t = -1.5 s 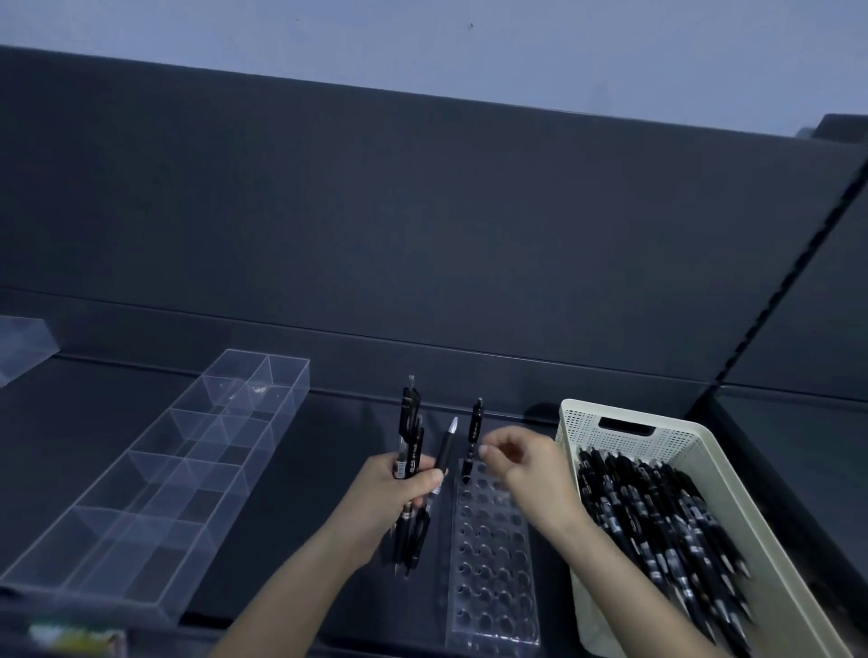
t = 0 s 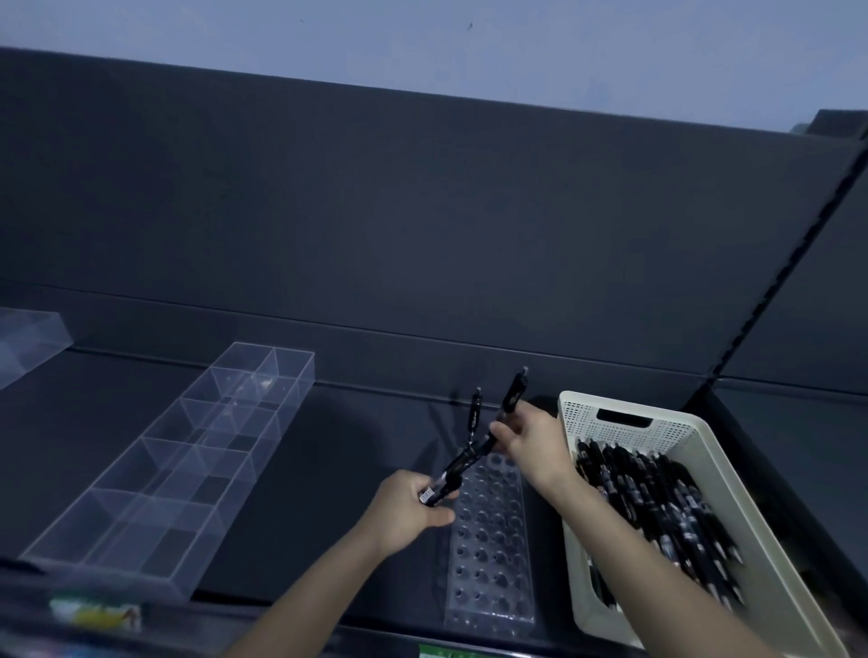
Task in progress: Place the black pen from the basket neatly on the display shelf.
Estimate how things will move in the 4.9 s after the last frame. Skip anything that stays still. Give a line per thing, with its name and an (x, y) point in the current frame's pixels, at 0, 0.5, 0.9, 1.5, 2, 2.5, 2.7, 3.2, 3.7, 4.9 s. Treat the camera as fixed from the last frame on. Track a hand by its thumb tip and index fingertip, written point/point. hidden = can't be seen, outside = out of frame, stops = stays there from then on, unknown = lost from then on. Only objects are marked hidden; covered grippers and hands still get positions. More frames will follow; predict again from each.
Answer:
black pen: (505, 410) (494, 428) stops
black pen: (449, 479) (437, 466) (409, 474) (499, 455) (531, 412) (505, 434) stops
black pen: (441, 488) (430, 477) (420, 443) (459, 464) (445, 473) (447, 468) (447, 466) (504, 455) (538, 459) (522, 438)
left hand: (455, 517)/(460, 496) (453, 497)/(460, 485) (434, 451)/(421, 463) (487, 474)/(502, 479) (451, 488)/(464, 475) (455, 484)/(466, 471) (453, 481)/(465, 471) (520, 472)/(510, 488) (498, 475)/(515, 477) (497, 521)/(499, 484)
right hand: (491, 422)/(492, 424) (486, 440)/(492, 441) (479, 442)/(485, 435) (516, 412)/(537, 440) (528, 407)/(530, 418) (501, 432)/(508, 416) (498, 433)/(509, 415) (504, 438)/(527, 456) (538, 425)/(541, 428) (527, 443)/(535, 424)

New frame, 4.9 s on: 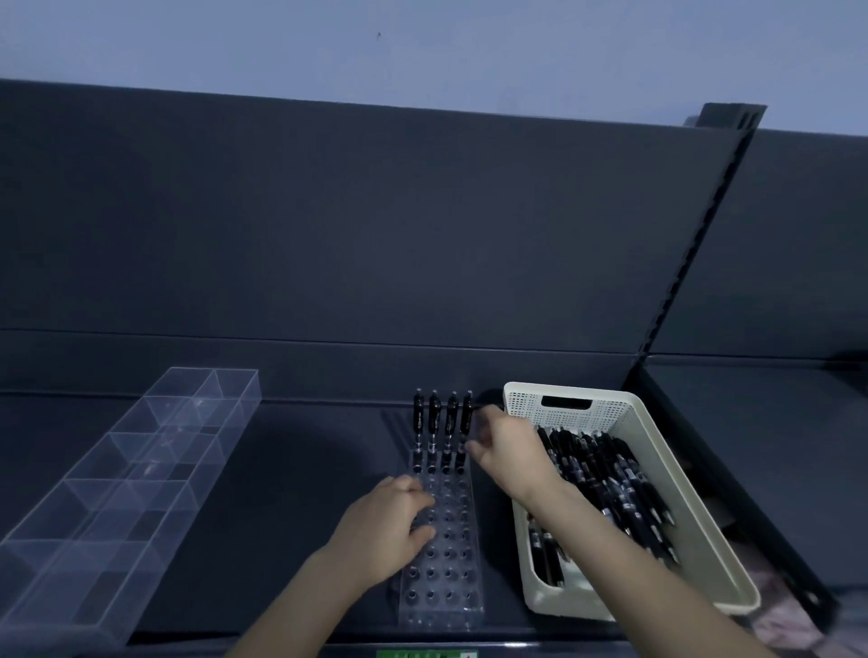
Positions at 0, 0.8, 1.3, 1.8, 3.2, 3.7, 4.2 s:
black pen: hidden hidden hidden (650, 456) (429, 430) (421, 441) (413, 440)
black pen: hidden hidden hidden (630, 505) (354, 491) (358, 490) (384, 500)
black pen: hidden hidden hidden (553, 451) (330, 483) (334, 483) (366, 473)
black pen: hidden hidden hidden (537, 478) (315, 501) (320, 502) (351, 491)
left hand: (442, 516)/(445, 480) (612, 527)/(575, 514) (571, 493)/(563, 490) (560, 456)/(570, 458) (357, 490)/(360, 491) (361, 487)/(363, 488) (397, 484)/(396, 490)
right hand: (468, 436)/(477, 416) (614, 490)/(616, 486) (620, 504)/(612, 501) (615, 458)/(642, 468) (418, 446)/(424, 447) (415, 448)/(423, 461) (390, 454)/(400, 480)

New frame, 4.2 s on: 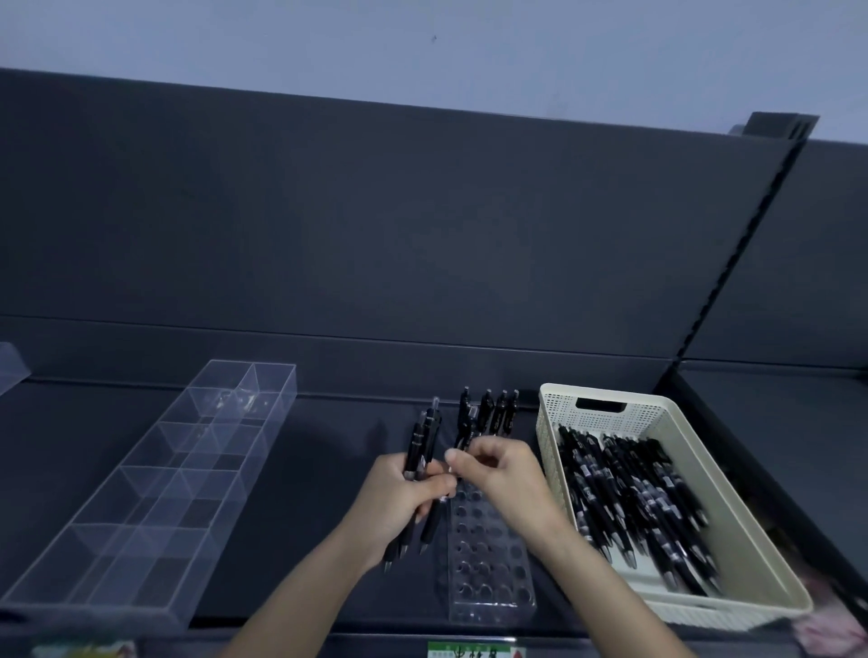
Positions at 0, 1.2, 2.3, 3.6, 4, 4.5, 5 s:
black pen: (441, 495) (482, 435) stops
black pen: (422, 468) (419, 453) (497, 438) stops
black pen: (406, 486) (393, 489) (408, 481) (551, 420) (510, 444) stops
left hand: (451, 480)/(449, 486) (417, 467)/(432, 459) (417, 469)/(431, 473) (488, 526)/(486, 482) (488, 526)/(485, 483) (480, 506)/(487, 487) (619, 478)/(609, 484)
right hand: (446, 451)/(457, 476) (477, 439)/(485, 449) (500, 423)/(512, 439) (555, 411)/(558, 431) (513, 435)/(521, 447) (533, 453)/(531, 442) (679, 501)/(668, 493)

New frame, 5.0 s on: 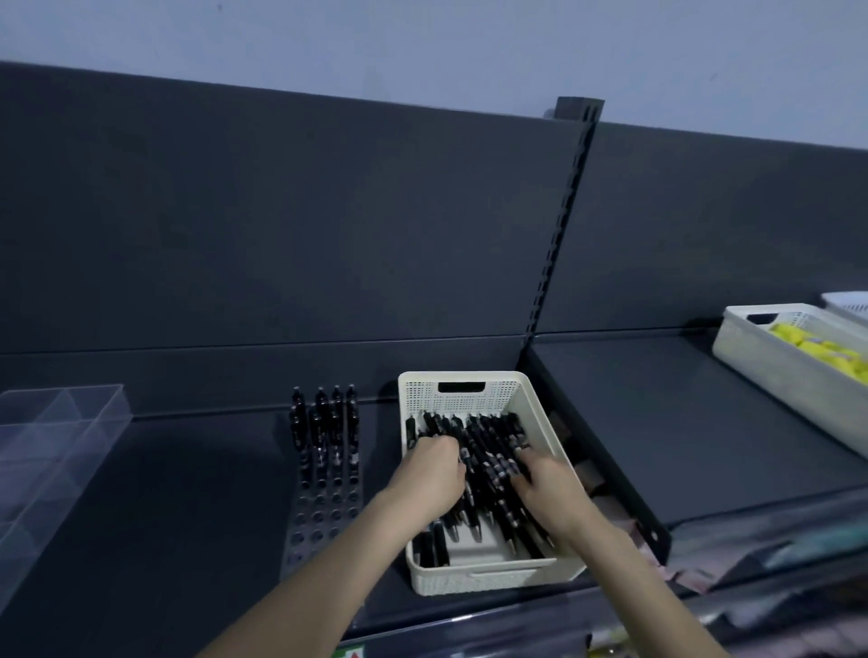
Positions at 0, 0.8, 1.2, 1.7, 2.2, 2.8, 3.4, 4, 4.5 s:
black pen: hidden hidden (514, 431) (418, 429) (331, 461) (306, 443) (304, 449) (290, 457) (276, 465)
black pen: hidden hidden hidden (401, 410) (229, 469) (208, 487) (216, 487) (282, 464) (341, 427)
black pen: hidden hidden hidden hidden (188, 567) (157, 581) (164, 574) (213, 566) (183, 564)
black pen: hidden hidden (452, 406) (383, 412) (207, 465) (175, 486) (183, 487) (237, 479) (202, 477)
left hand: (458, 458)/(453, 465) (456, 447)/(452, 444) (460, 428)/(453, 420) (410, 440)/(413, 410) (234, 496)/(253, 475) (202, 513)/(220, 497) (209, 513)/(229, 499) (268, 512)/(270, 512) (225, 479)/(242, 476)
right hand: (517, 470)/(512, 463) (474, 473)/(488, 469) (486, 428)/(497, 433) (397, 404)/(407, 423) (343, 431)/(320, 423) (303, 430)/(303, 451) (300, 461)/(307, 483) (264, 460)/(285, 487) (347, 418)/(348, 435)

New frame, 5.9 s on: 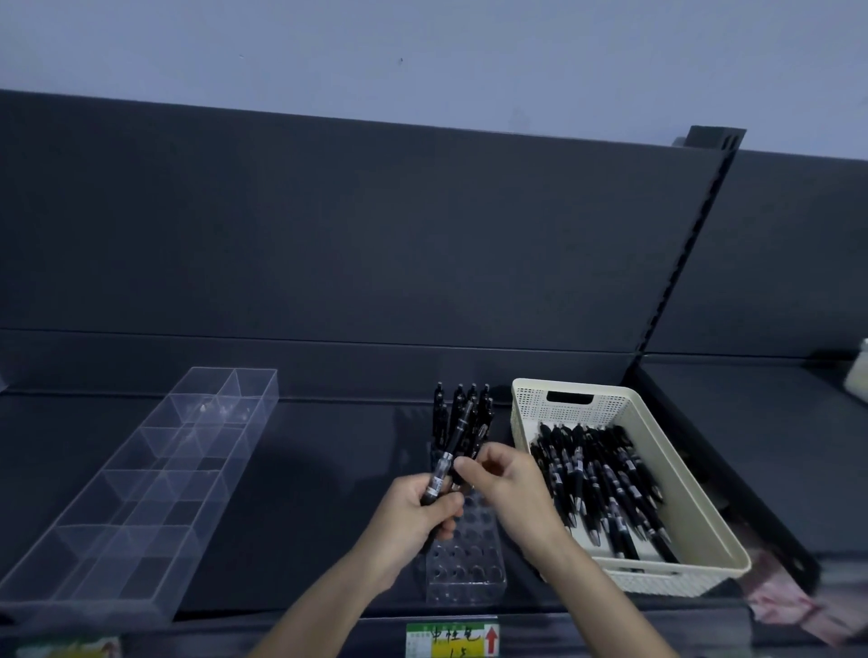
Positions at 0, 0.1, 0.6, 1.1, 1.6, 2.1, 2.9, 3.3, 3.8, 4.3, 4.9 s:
black pen: (457, 482) (472, 477) (479, 441) (471, 447) hidden hidden hidden hidden hidden hidden hidden
black pen: (445, 459) (434, 461) (405, 461) (405, 460) (476, 470) (523, 429) (485, 446) hidden hidden hidden hidden
left hand: (459, 494)/(466, 501) (447, 484)/(458, 489) (391, 477)/(392, 496) (393, 477)/(398, 495) (468, 490)/(468, 489) (462, 516)/(458, 478) (461, 517)/(459, 483) (508, 460)/(519, 445) (597, 481)/(579, 485) (567, 468)/(563, 462) (621, 454)/(623, 449)
right hand: (454, 459)/(475, 482) (474, 452)/(488, 475) (478, 422)/(490, 443) (474, 437)/(480, 456) (478, 452)/(495, 478) (529, 419)/(524, 433) (487, 447)/(495, 446) (598, 470)/(595, 446) (617, 481)/(623, 470) (639, 474)/(633, 461) (624, 468)/(603, 456)

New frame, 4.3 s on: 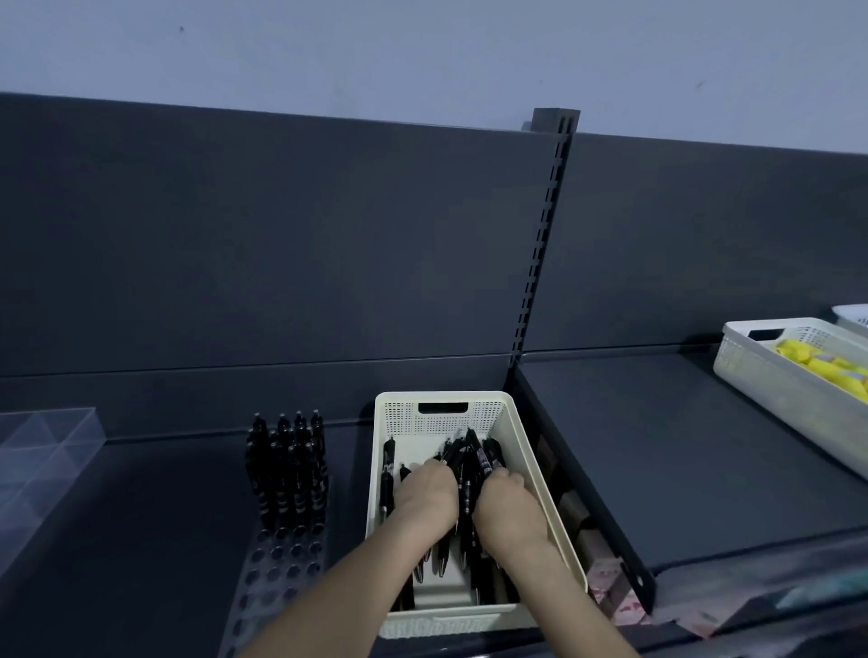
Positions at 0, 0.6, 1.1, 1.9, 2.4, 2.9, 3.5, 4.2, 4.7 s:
black pen: hidden (454, 457) (325, 461) (286, 477) (271, 506) (243, 501) hidden hidden hidden
black pen: hidden (414, 455) (255, 479) (137, 563) (145, 564) (160, 570) (296, 479) (283, 502) hidden
black pen: hidden hidden (286, 472) (126, 542) (133, 545) (156, 536) (149, 545) (158, 545) (217, 544)
black pen: hidden hidden hidden (97, 554) (108, 550) (119, 547) (133, 555) (136, 558) (185, 552)
left hand: (430, 489)/(432, 480) (451, 479)/(449, 475) (309, 491)/(297, 508) (148, 565)/(130, 578) (150, 567)/(141, 573) (175, 563)/(155, 572) (164, 549)/(183, 555) (157, 559)/(160, 577) (220, 562)/(214, 566)
right hand: (500, 488)/(501, 472) (451, 497)/(425, 487) (318, 515)/(296, 520) (274, 500)/(273, 506) (264, 523)/(277, 511) (244, 517)/(244, 514) (290, 466)/(294, 483) (270, 504)/(292, 502) (222, 512)/(221, 544)

